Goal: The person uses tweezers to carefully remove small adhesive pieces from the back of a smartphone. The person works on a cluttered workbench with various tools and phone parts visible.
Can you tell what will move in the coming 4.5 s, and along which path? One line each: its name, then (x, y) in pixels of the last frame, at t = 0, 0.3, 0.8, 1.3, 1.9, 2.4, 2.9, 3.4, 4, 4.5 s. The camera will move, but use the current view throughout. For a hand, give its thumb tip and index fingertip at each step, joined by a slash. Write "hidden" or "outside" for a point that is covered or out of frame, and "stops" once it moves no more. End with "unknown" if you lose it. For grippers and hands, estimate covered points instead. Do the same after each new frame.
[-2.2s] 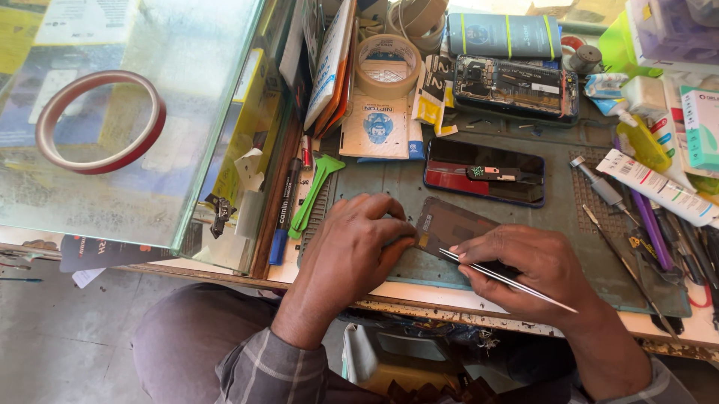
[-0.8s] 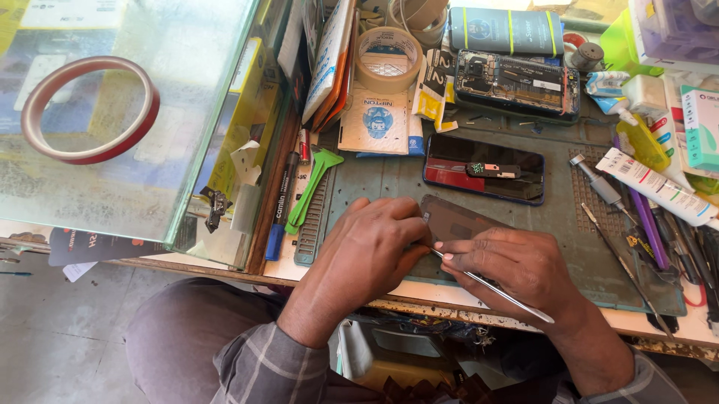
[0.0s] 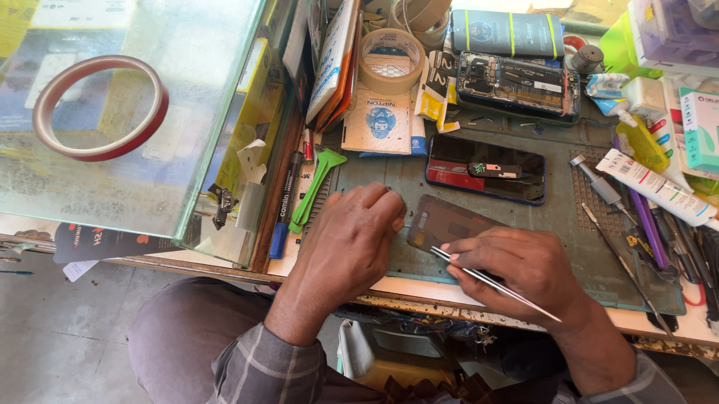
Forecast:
metal tweezers: (495, 284) (510, 286) (505, 288) (507, 290) (497, 292) (500, 296) (498, 296) (492, 296) (476, 304) (487, 305)
left hand: (396, 221)/(393, 221) (402, 236)/(407, 227) (396, 243)/(427, 236) (398, 243)/(425, 236) (400, 242)/(423, 236) (427, 254)/(420, 249) (403, 233)/(411, 227) (406, 247)/(420, 241) (407, 250)/(417, 245) (415, 253)/(418, 241)
right hand: (455, 269)/(460, 263) (465, 273)/(471, 264) (457, 274)/(465, 270) (460, 276)/(470, 273) (455, 275)/(459, 268) (456, 277)/(461, 270) (454, 278)/(460, 274) (447, 277)/(450, 267) (440, 275)/(442, 271) (445, 277)/(452, 274)

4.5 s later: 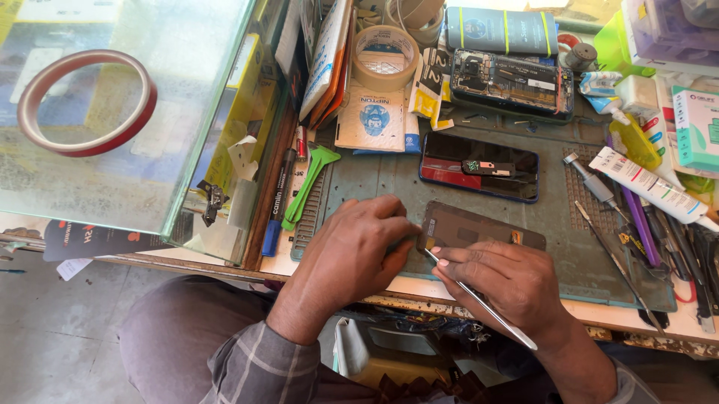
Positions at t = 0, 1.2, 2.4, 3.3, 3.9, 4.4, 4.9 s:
metal tweezers: (481, 299) (483, 297) (468, 298) (480, 299) (482, 301) (533, 316) (554, 309)
left hand: (410, 248)/(412, 236) (411, 224)/(408, 225) (411, 229)/(427, 220) (410, 228)/(417, 225) (402, 205)/(402, 205) (409, 213)/(407, 209) (456, 258)/(445, 247)
right hand: (439, 272)/(446, 268) (441, 270)/(451, 266) (430, 264)/(438, 262) (443, 267)/(446, 252) (447, 274)/(447, 259) (492, 281)/(494, 270) (510, 281)/(520, 262)

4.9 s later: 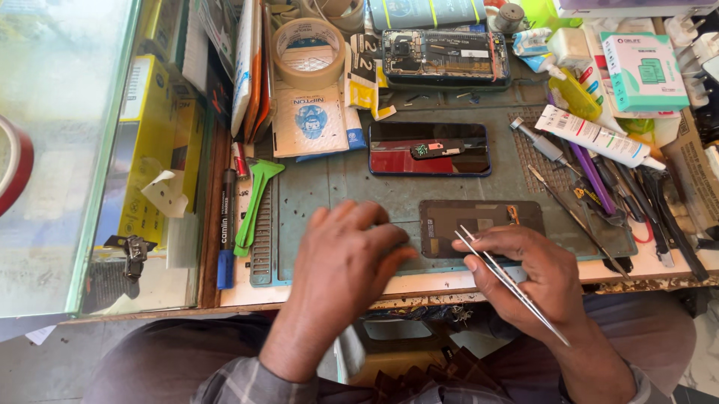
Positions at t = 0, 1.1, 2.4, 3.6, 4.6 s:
metal tweezers: (512, 286) (423, 315) (567, 295) (555, 296) (478, 332)
left hand: (410, 254)/(398, 244) (315, 204)/(312, 197) (353, 224)/(339, 225) (359, 231)/(349, 227) (358, 232)/(345, 229)
right hand: (468, 265)/(474, 245) (397, 288)/(372, 270) (520, 262)/(526, 240) (533, 266)/(530, 255) (449, 309)/(459, 295)

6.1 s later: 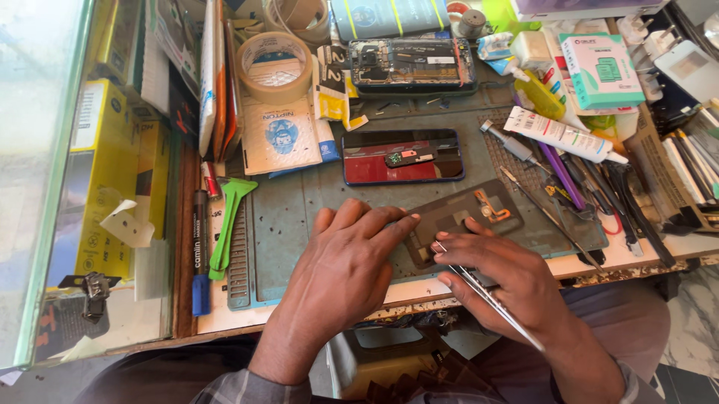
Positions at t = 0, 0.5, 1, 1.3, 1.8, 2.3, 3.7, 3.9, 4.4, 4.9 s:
metal tweezers: (490, 297) (517, 296) (494, 310) (482, 315) (483, 311) (492, 308) stops
left hand: (378, 262)/(410, 217) (391, 257)/(408, 225) (401, 255)/(402, 220) (402, 254)/(402, 221) (404, 257)/(404, 219) (406, 258)/(410, 228) (408, 257)/(408, 234) (407, 257)/(407, 236) (409, 261)/(412, 252) (411, 265)/(408, 263)
right hand: (443, 279)/(441, 257) (467, 277)/(470, 257) (448, 295)/(455, 285) (439, 289)/(454, 291) (439, 289)/(452, 285) (445, 297)/(455, 287) (447, 291)/(454, 282) stops

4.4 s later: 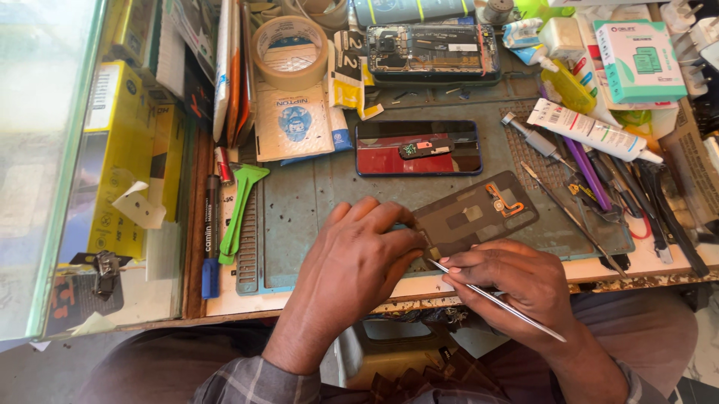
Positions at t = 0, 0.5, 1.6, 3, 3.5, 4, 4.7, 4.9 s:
metal tweezers: (497, 301) (498, 304) (483, 305) (482, 300) (482, 291) (485, 291) (464, 283) (461, 287)
dark phone back cover with orange flex cable: (475, 218) (475, 218) (475, 218) (468, 222) (466, 231) stops
left hand: (417, 256)/(420, 247) (418, 260)/(415, 258) (359, 241)/(394, 217) (408, 251)/(404, 248) (398, 248)/(400, 240) (367, 211)/(348, 219) (365, 237)/(389, 211) (361, 241)/(395, 213)
right hand: (446, 284)/(459, 278) (450, 287)/(459, 277) (440, 282)/(444, 275) (433, 275)/(444, 268) (433, 274)/(440, 253) (439, 273)/(443, 252) (419, 265)/(425, 253) (415, 263)/(421, 253)

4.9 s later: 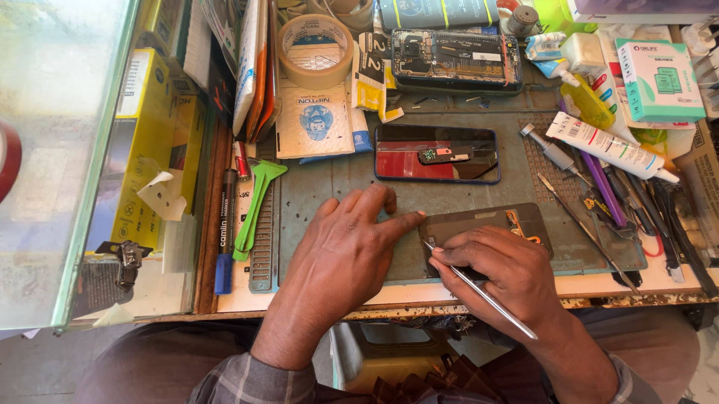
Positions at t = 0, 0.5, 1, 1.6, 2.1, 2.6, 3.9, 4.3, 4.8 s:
metal tweezers: (481, 291) (482, 286) (481, 286) (491, 286) (494, 282) (486, 270) (477, 271) (483, 272) (486, 270)
left hand: (383, 240)/(418, 214) (385, 241)/(421, 218) (387, 241)/(420, 217) (419, 230)/(419, 234) (396, 203)/(400, 196) (417, 283)/(412, 248) (421, 271)/(415, 256) (429, 223)/(417, 222) (423, 219)/(411, 214)
right hand: (434, 264)/(442, 255) (439, 263)/(448, 256) (435, 261)/(445, 254) (445, 262)/(456, 253) (448, 260)/(455, 247) (448, 257)/(452, 244) (443, 251)/(451, 242) (448, 251)/(458, 239) (450, 253)/(462, 237)

